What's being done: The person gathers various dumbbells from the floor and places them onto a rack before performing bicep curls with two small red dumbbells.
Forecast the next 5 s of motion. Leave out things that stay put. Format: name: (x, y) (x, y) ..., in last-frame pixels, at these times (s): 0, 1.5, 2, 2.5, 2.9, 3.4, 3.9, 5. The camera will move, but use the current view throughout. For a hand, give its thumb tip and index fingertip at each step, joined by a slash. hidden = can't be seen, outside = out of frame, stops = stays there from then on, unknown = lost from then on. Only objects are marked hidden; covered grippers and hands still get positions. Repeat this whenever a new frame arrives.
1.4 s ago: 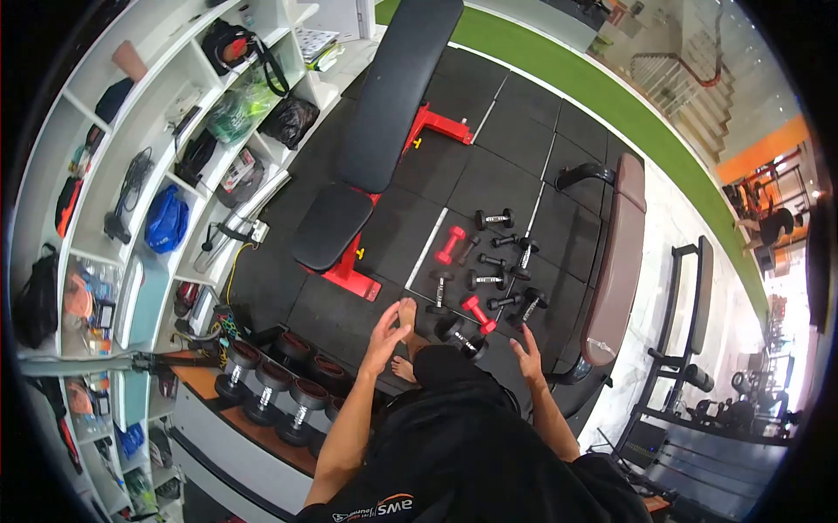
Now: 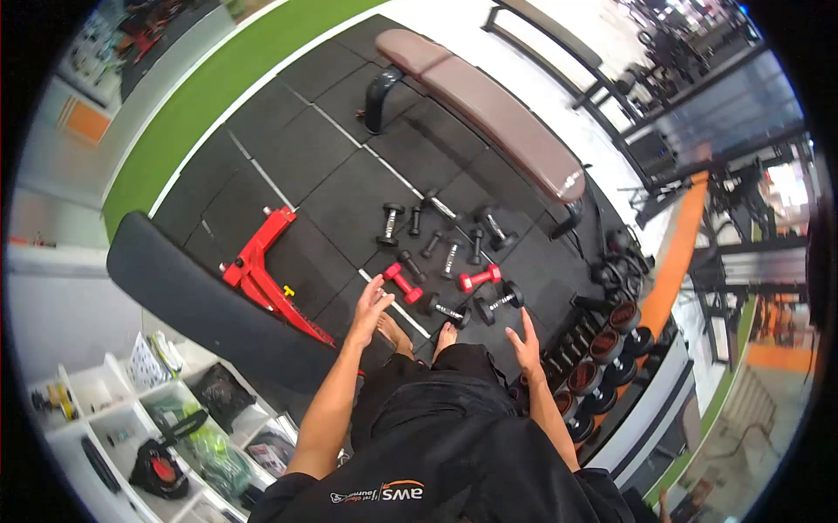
left hand: (391, 295)/(380, 276) (457, 286)/(440, 271) (434, 249)/(424, 236) (432, 230)/(421, 216) (421, 221)/(409, 213) (421, 218)/(416, 216) stops
right hand: (507, 331)/(524, 309) (503, 305)/(516, 284) (446, 269)/(454, 257) (430, 239)/(441, 241) (430, 239)/(439, 241) (429, 239)/(440, 244) (429, 245)/(432, 249) (433, 245)/(435, 246)

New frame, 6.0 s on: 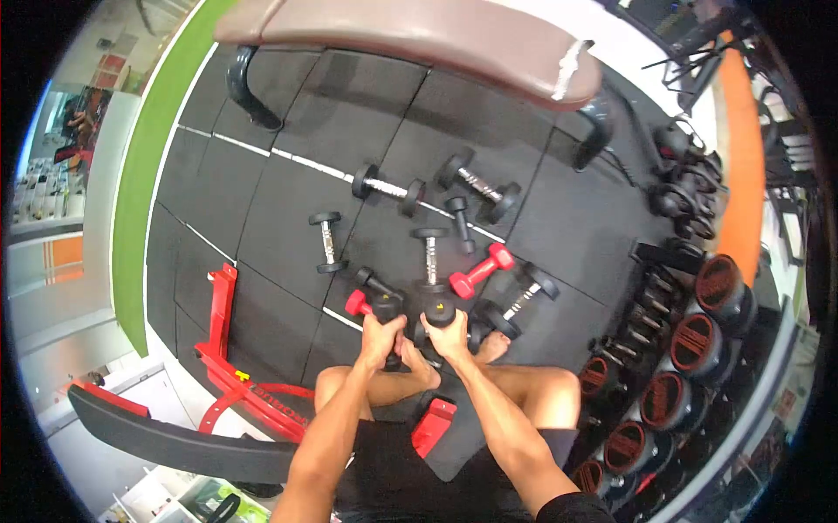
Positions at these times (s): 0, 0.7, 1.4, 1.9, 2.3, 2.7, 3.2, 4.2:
small black dumbbell: (388, 329) outside hidden hidden hidden hidden hidden outside
small black dumbbell: (439, 328) outside hidden hidden hidden hidden hidden outside
left hand: (404, 318)/(398, 333) outside unknown
right hand: (423, 314)/(431, 316) outside unknown

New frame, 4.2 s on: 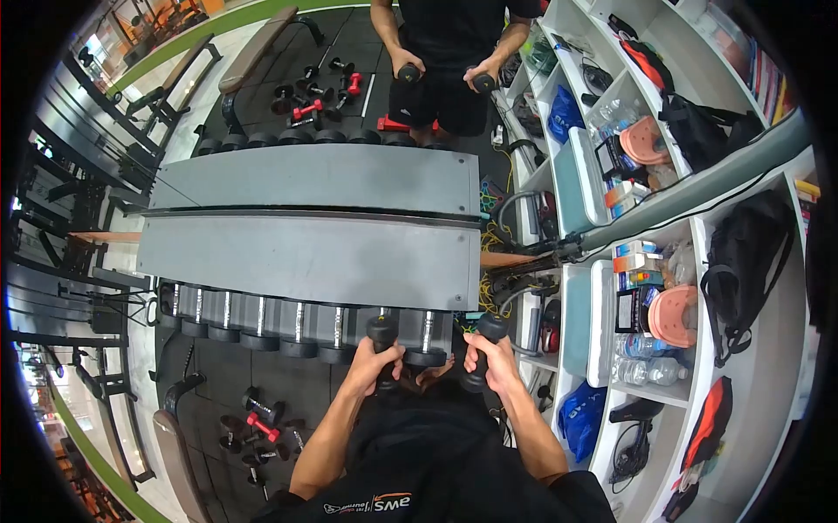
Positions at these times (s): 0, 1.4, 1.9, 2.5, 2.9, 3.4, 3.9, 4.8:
small black dumbbell: (384, 353) (434, 288) (428, 268) stops
small black dumbbell: (482, 353) (461, 287) (450, 267) (444, 262) stops
left hand: (403, 350)/(397, 349) (446, 286)/(434, 274) (437, 264)/(423, 253) (429, 260)/(419, 248) (425, 261)/(416, 255) (432, 296)/(416, 269) (434, 312)/(409, 286) (350, 415)/(323, 408)
right hand: (469, 336)/(476, 343) (457, 289)/(457, 274) (444, 269)/(447, 260) (438, 265)/(447, 257) (437, 270)/(450, 259) (442, 299)/(453, 273) (451, 306)/(455, 278) (372, 382)/(346, 355)

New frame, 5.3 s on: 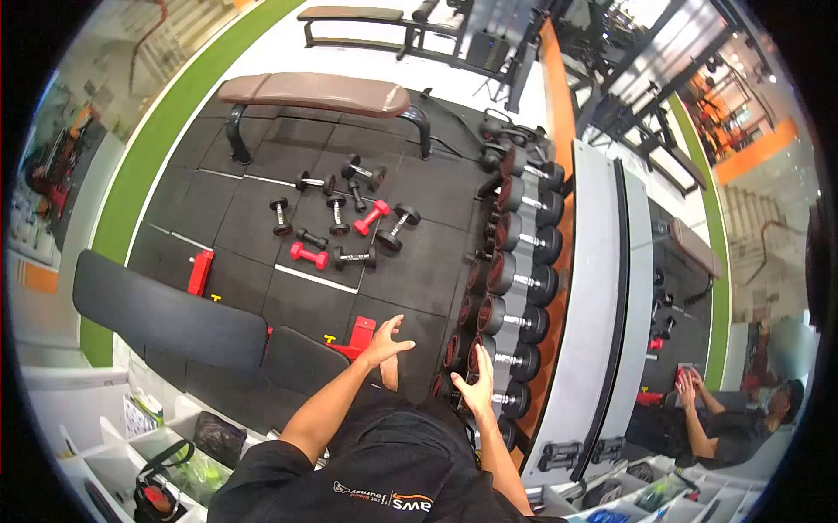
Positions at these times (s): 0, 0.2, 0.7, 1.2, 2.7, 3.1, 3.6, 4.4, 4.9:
left hand: (413, 345)/(402, 316) (402, 332)/(386, 305) (386, 281)/(365, 268) (390, 227)/(363, 223) (334, 212)/(308, 214) (329, 223)/(312, 224) (316, 230)/(302, 236) stops
right hand: (453, 376)/(480, 346) (440, 352)/(462, 317) (445, 274)/(458, 239) (425, 201)/(430, 166) (355, 202)/(353, 176) (352, 211)/(347, 193) (347, 203)/(354, 186) (348, 190)/(355, 193) (349, 190)/(357, 194)

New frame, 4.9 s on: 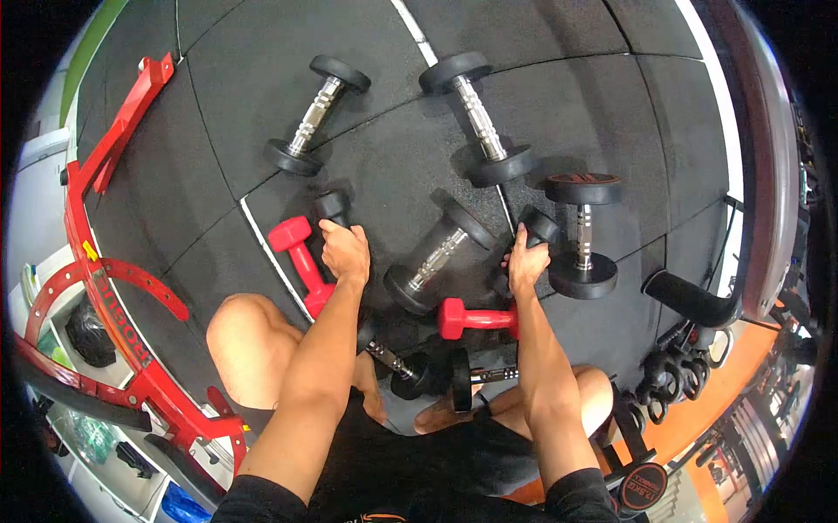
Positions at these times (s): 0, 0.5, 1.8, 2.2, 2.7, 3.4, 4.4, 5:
medium black dumbbell: (340, 230) (339, 232) (340, 229) (340, 232) (343, 325) hidden hidden hidden
medium black dumbbell: (524, 250) (520, 251) (455, 379) (451, 376) (453, 386) hidden hidden hidden
left hand: (354, 224)/(331, 228) (352, 226)/(332, 229) (356, 228)/(333, 228) (352, 230)/(330, 230) (360, 326)/(334, 313) unknown
right hand: (522, 224)/(523, 244) (505, 234)/(516, 240) (442, 361)/(445, 369) (438, 360)/(442, 367) (444, 371)/(447, 378) unknown

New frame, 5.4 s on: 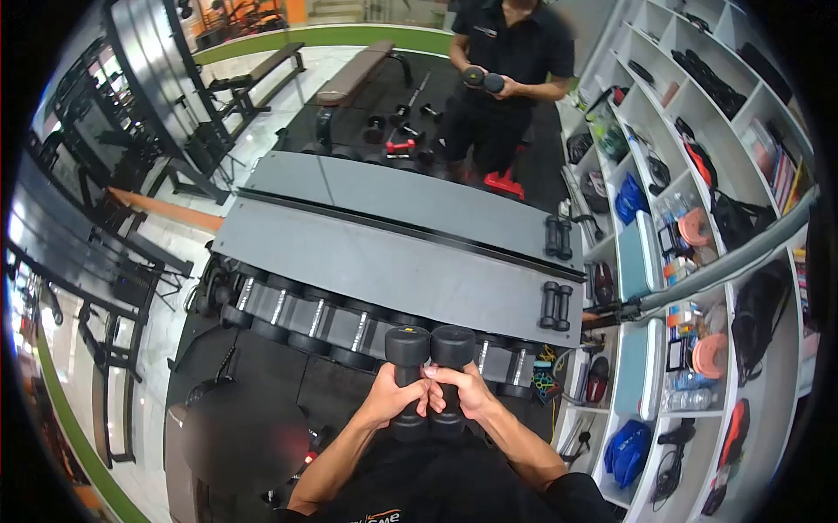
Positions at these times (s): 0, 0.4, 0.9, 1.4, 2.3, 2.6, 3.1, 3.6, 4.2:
medium black dumbbell: (409, 380) (436, 351) (489, 344) (527, 335) (515, 299) stops
medium black dumbbell: (449, 380) (473, 359) (521, 354) (554, 341) (535, 302) stops
left hand: (429, 382)/(434, 376) (455, 355)/(461, 352) (507, 347)/(507, 351) (539, 336)/(537, 331) (524, 298)/(509, 288) (525, 294)/(507, 285) (532, 289)/(513, 284) (529, 293)/(512, 288) (526, 295)/(513, 289)
right hand: (429, 369)/(427, 372) (457, 344)/(455, 345) (511, 335)/(507, 344) (547, 333)/(543, 335) (530, 299)/(538, 291) stops

